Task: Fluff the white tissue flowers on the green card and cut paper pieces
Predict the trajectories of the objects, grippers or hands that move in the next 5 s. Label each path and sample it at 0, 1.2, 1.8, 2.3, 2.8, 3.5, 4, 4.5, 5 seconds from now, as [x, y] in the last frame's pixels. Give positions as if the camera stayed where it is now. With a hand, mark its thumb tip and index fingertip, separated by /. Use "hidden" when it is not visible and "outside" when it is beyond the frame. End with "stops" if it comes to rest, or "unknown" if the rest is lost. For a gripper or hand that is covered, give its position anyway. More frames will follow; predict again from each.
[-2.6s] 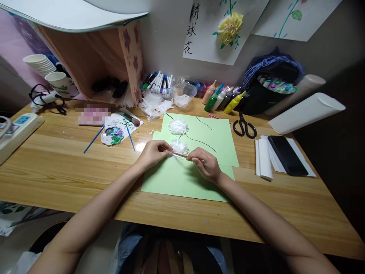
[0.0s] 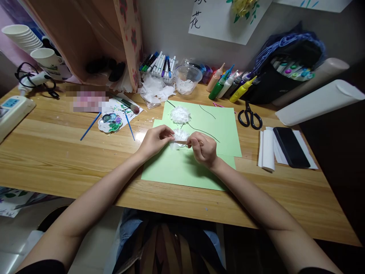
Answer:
flat wooden stick: [182, 142] [181, 142] [183, 138] [182, 141] [183, 138] [186, 138] [183, 139] [179, 134] [199, 132]
right hand: [192, 139]/[187, 147] [189, 137]/[185, 145] [192, 127]/[187, 137] [190, 132]/[186, 141] [194, 127]/[189, 137] [196, 125]/[190, 137] [191, 128]/[187, 137] [183, 112]/[183, 125] [221, 115]/[210, 127]

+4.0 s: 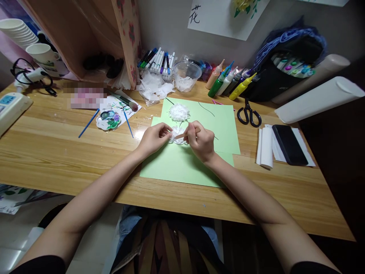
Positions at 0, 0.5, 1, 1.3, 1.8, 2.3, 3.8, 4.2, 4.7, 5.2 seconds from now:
flat wooden stick: [181, 136] [177, 131] [197, 129] [193, 131] [207, 120] [209, 120] [201, 128] [201, 128] [181, 143] [181, 143]
small white tissue piece: hidden hidden hidden hidden hidden hidden [173, 150] [171, 145] [173, 144] [173, 142]
left hand: [172, 134]/[172, 132] [171, 135]/[172, 132] [176, 130]/[175, 135] [178, 133]/[178, 139] [159, 116]/[161, 118] [159, 91]/[159, 92] [171, 145]/[172, 146] [168, 142]/[171, 141] [168, 138]/[170, 138] [170, 137]/[171, 137]
right hand: [189, 125]/[185, 135] [181, 109]/[181, 123] [219, 112]/[208, 125] [217, 116]/[206, 127] [236, 111]/[223, 120] [229, 111]/[221, 119] [223, 113]/[212, 123] [224, 114]/[213, 124] [190, 147]/[184, 150] [187, 149]/[183, 152]

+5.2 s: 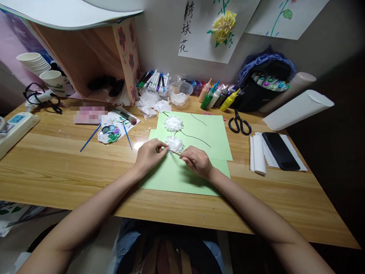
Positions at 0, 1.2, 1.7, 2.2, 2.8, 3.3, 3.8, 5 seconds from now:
flat wooden stick: [177, 154] [176, 143] [175, 146] [190, 153] [198, 144] [192, 151] [191, 148] [189, 151]
small white tissue piece: [171, 153] hidden hidden [170, 154] [173, 153] [180, 160] [180, 150] [164, 146]
left hand: [167, 148]/[168, 148] [157, 141]/[159, 145] [157, 141]/[160, 146] [167, 149]/[162, 154] [168, 155]/[167, 158] [176, 160]/[174, 162] [177, 151]/[175, 153] [163, 140]/[161, 143]
right hand: [182, 159]/[179, 161] [185, 127]/[182, 140] [181, 134]/[180, 145] [204, 149]/[198, 157] [218, 134]/[208, 142] [204, 153]/[196, 157] [205, 151]/[198, 154] [199, 153]/[194, 157]

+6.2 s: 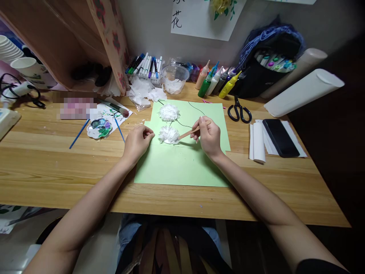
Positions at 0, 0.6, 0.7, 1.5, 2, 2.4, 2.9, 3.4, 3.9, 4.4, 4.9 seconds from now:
flat wooden stick: [188, 134] [187, 132] [186, 132] [187, 132] [187, 132] [182, 134] [197, 125] stops
thin white tissue scrap: hidden hidden hidden hidden hidden hidden hidden hidden [156, 93] [153, 91] [170, 68]
left hand: [153, 135]/[153, 135] [153, 135]/[153, 135] [153, 135]/[153, 135] [153, 135]/[153, 135] [153, 134]/[153, 135] [153, 135]/[153, 135] [152, 133]/[153, 135] [139, 107]/[138, 107] [149, 94]/[150, 96] [148, 92]/[146, 95] [165, 68]/[166, 69]
right hand: [202, 117]/[195, 129] [200, 117]/[194, 128] [197, 117]/[191, 128] [196, 118]/[191, 130] [196, 119]/[190, 130] [189, 123]/[186, 134] [212, 107]/[207, 119] [208, 111]/[205, 121] stops

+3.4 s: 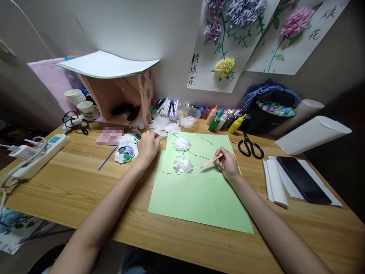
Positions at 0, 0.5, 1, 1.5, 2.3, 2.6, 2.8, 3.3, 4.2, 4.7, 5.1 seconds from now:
flat wooden stick: [211, 161] [210, 161] [210, 161] [210, 160] [209, 161] [210, 161] [213, 162] [195, 171] [190, 173] [193, 178] [191, 175]
thin white tissue scrap: hidden [174, 128] [173, 127] [187, 110] [171, 126] [171, 129] [172, 137] [176, 177] [183, 175] stops
left hand: [160, 139]/[159, 138] [169, 128]/[169, 129] [169, 128]/[167, 130] [183, 111]/[184, 111] [168, 131]/[167, 132] [167, 129]/[164, 130] [169, 141]/[168, 142] [175, 179]/[175, 179] [181, 173]/[180, 173] stops
right hand: [220, 147]/[218, 155] [220, 146]/[217, 155] [221, 146]/[217, 155] [221, 146]/[217, 155] [220, 146]/[216, 155] [220, 146]/[216, 156] [221, 146]/[218, 155] [213, 166]/[205, 172] [203, 180]/[196, 181] [208, 185]/[201, 188] [203, 183]/[197, 186]

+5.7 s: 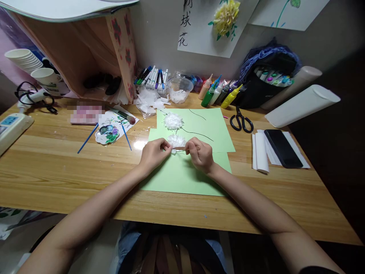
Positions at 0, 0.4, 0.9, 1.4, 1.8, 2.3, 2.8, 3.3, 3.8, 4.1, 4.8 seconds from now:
right hand: [189, 144]/[186, 153] [191, 149]/[187, 156] [194, 141]/[188, 150] [191, 138]/[186, 148] [192, 141]/[188, 150] [186, 138]/[183, 147] [187, 137]/[184, 147] [186, 142]/[183, 150] [185, 134]/[182, 143] [186, 137]/[183, 146] [177, 132]/[177, 140]

